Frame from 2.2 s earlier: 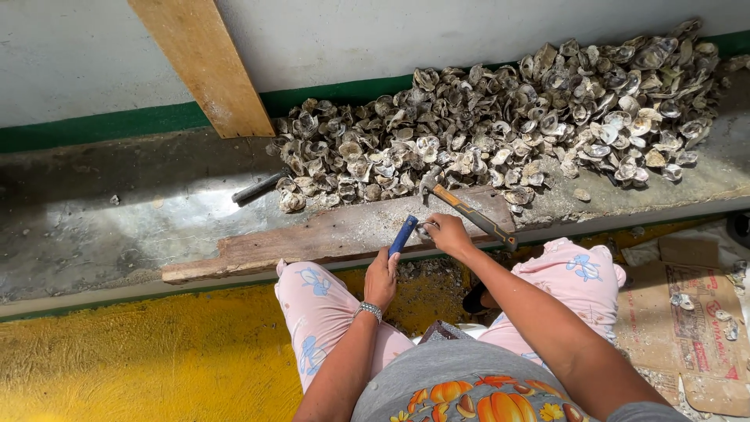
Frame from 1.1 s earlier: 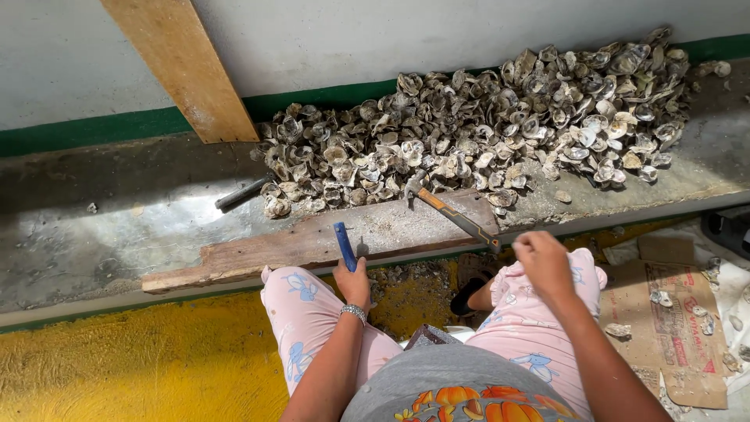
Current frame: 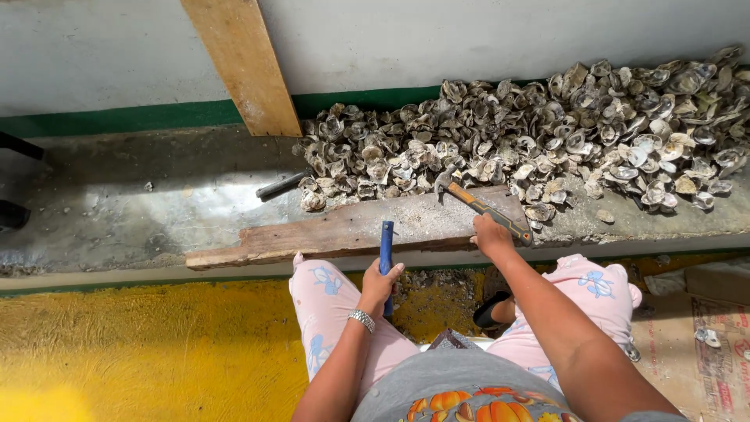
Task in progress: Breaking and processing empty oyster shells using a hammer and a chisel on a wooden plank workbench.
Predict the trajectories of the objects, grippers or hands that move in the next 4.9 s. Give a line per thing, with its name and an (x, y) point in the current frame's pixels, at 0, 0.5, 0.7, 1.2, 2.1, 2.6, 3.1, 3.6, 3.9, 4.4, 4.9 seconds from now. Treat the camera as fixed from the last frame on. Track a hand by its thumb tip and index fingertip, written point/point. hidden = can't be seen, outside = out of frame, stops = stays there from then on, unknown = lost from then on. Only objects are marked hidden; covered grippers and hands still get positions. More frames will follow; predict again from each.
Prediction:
blue-handled chisel: (386, 252) (362, 257) (358, 257) (383, 256) (403, 234) (401, 235) (398, 224) (392, 219) (392, 225) (380, 223) (379, 226)
claw hammer: (478, 205) (478, 205) (478, 205) (478, 205) (478, 205) (478, 205) (478, 205) (478, 205) (479, 210) (478, 205) (459, 228)
oyster shell: hidden hidden hidden hidden hidden hidden (399, 161) (430, 226) stops
left hand: (400, 266)/(390, 270) (381, 264)/(374, 269) (378, 266)/(371, 270) (395, 275)/(384, 278) (385, 249)/(384, 243) (387, 245)/(387, 241) (394, 243)/(388, 240) (396, 234)/(385, 231) (394, 240)/(383, 230) (400, 223)/(391, 208) (414, 219)/(412, 225)
right hand: (471, 239)/(479, 229) (477, 233)/(480, 225) (479, 229)/(480, 223) (477, 232)/(480, 226) (421, 182)/(425, 184) (343, 168)/(343, 148) (412, 165)/(405, 166) (434, 225)/(433, 214) (484, 221)/(489, 202) (477, 224)/(488, 216) (455, 235)/(459, 241)

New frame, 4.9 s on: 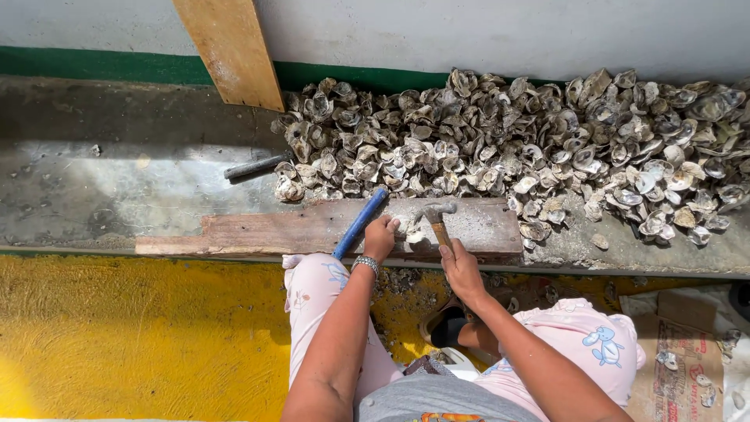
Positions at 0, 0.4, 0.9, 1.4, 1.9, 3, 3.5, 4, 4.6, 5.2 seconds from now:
blue-handled chisel: (360, 223) (360, 223) (360, 223) (360, 223) (360, 223) (384, 235) (385, 236) (387, 230) (391, 226) (402, 240)
claw hammer: (444, 240) (448, 239) (436, 249) (443, 242) (461, 228) (484, 254) (484, 253) (483, 253) (467, 237) (482, 238)
oyster shell: (409, 230) (410, 230) (407, 233) (403, 229) (399, 234) (409, 258) stops
left hand: (397, 219)/(393, 225) (396, 220)/(393, 228) (394, 222)/(393, 226) (393, 222)/(391, 227) (386, 236)/(395, 231) (375, 260)/(367, 245) (374, 263)/(365, 248) (374, 255)/(370, 239) (371, 251)/(370, 239) (376, 258)/(382, 240)
right hand: (439, 247)/(442, 251) (441, 248)/(445, 257) (436, 254)/(443, 262) (439, 251)/(445, 254) (458, 235)/(463, 240) (477, 265)/(486, 248) (476, 265)/(486, 249) (474, 266)/(486, 247) (455, 250)/(477, 220) (476, 251)/(488, 228)

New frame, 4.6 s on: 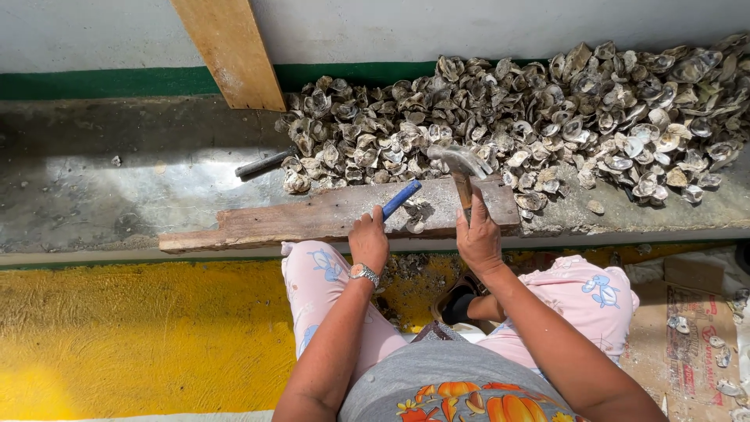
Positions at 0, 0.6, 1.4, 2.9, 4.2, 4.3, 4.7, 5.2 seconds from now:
blue-handled chisel: (396, 203) (408, 213) (432, 208) (367, 203) (387, 212) stops
claw hammer: (468, 200) (484, 209) (480, 208) (492, 210) (452, 195) (449, 185) (439, 181) (426, 203)
oyster shell: (414, 210) (414, 210) (451, 210) (417, 204) stops
left hand: (379, 226)/(377, 214) (384, 230)/(388, 212) (404, 232)/(406, 211) (368, 224)/(362, 217) (380, 229)/(372, 218) (379, 229)/(370, 219) (380, 228)/(373, 221) (379, 228)/(374, 224)
right hand: (457, 213)/(475, 182) (478, 221)/(488, 198) (464, 208)/(461, 207) (425, 210)/(421, 206) (451, 214)/(458, 184) (448, 205)/(454, 172) (439, 202)/(445, 166) (443, 212)/(429, 188)

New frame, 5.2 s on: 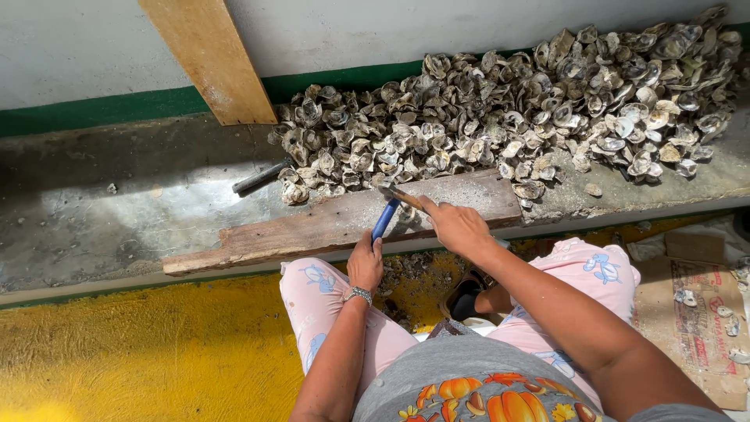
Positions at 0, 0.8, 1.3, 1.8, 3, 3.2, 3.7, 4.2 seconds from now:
blue-handled chisel: (383, 222) (389, 216) (410, 223) (375, 207) (339, 211) (343, 210) (350, 208) (349, 210)
claw hammer: (423, 207) (472, 200) (478, 198) stops
oyster shell: (405, 213) (405, 213) (437, 210) (454, 211) hidden hidden hidden hidden
left hand: (378, 236)/(373, 232) (382, 238)/(376, 230) (401, 245)/(392, 230) (376, 229)/(366, 221) (354, 227)/(348, 226) (357, 227)/(351, 225) stops
right hand: (440, 215)/(425, 192) (471, 208)/(476, 196) (432, 209)/(439, 218) (456, 209)/(463, 218) (443, 147)/(441, 146) (397, 133)/(393, 130) (360, 144)/(363, 135) (376, 157)/(369, 142)

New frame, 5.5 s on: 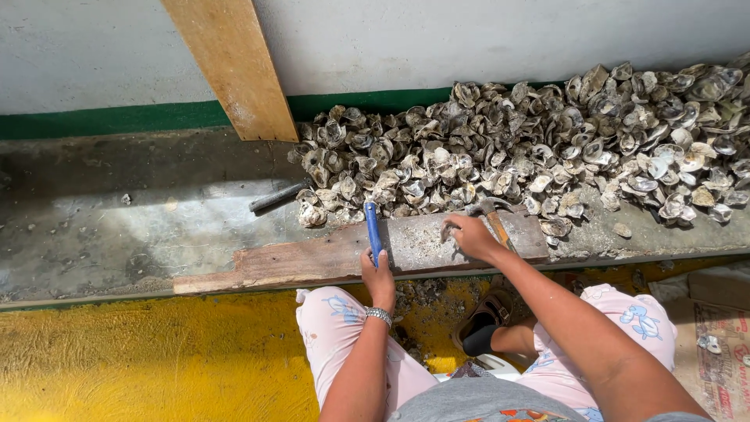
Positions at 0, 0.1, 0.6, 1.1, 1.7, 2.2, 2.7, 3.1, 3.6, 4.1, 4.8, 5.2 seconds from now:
blue-handled chisel: (374, 233) (374, 233) (389, 230) (409, 245) (408, 243) (410, 243) (411, 246) (418, 248) (425, 248) (411, 235) (388, 232) (355, 231)
claw hammer: (502, 237) (502, 237) (502, 238) (502, 239) (481, 251) (479, 250) (459, 243) (495, 234) stops
oyster shell: (448, 232) (439, 245) (432, 238) (432, 238) (432, 238) (432, 238) (432, 238) (440, 237) (451, 234) (444, 241) (647, 269) hidden
left hand: (383, 252)/(378, 250) (383, 252)/(378, 250) (390, 251)/(387, 247) (404, 262)/(396, 255) (404, 260)/(396, 251) (405, 261)/(397, 252) (405, 263)/(399, 254) (411, 265)/(405, 256) (417, 267)/(411, 254) (407, 258)/(400, 248) (388, 253)/(384, 249) (361, 248)/(368, 249)
right hand: (454, 232)/(443, 228) (447, 248)/(436, 243) (469, 231)/(471, 219) (496, 249)/(511, 250) (484, 268)/(491, 253) (483, 269)/(490, 259) (461, 262)/(469, 259) (487, 239)/(499, 247) (455, 229)/(455, 242) (450, 244)/(456, 232) (663, 271)/(665, 261) (673, 287)/(674, 288)

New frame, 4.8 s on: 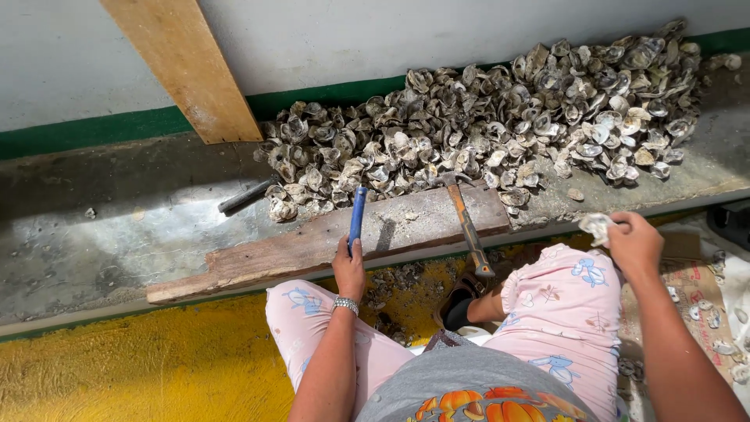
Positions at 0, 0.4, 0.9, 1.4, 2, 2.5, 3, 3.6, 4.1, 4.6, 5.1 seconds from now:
blue-handled chisel: (356, 219) (324, 221) (322, 217) (328, 215) (359, 214) (370, 231) (371, 232) (384, 236) (375, 226) (343, 231) (354, 233)
claw hammer: (465, 219) (465, 219) (465, 219) (465, 219) (459, 208) (459, 213) (425, 229) (455, 210) stops
oyster shell: hidden hidden (348, 168) (364, 169) (391, 214) (391, 214) (391, 214) (411, 219) (428, 220) (615, 251) (623, 311)
left hand: (357, 239)/(354, 236) (331, 238)/(339, 238) (328, 237)/(334, 234) (334, 233)/(341, 230) (356, 235)/(359, 234) (366, 248)/(359, 243) (368, 251)/(359, 244) (376, 253)/(372, 245) (373, 248)/(370, 241) (355, 254)/(345, 257) (360, 256)/(348, 257)
right hand: (611, 227)/(612, 218) (622, 241)/(623, 243) (355, 184)/(344, 166) (373, 159)/(368, 158) (439, 217)/(446, 205) (457, 238)/(466, 238) (443, 258)/(448, 232) (449, 222)/(463, 214) (432, 220)/(440, 225) (622, 255)/(630, 251) (437, 257)/(434, 230)

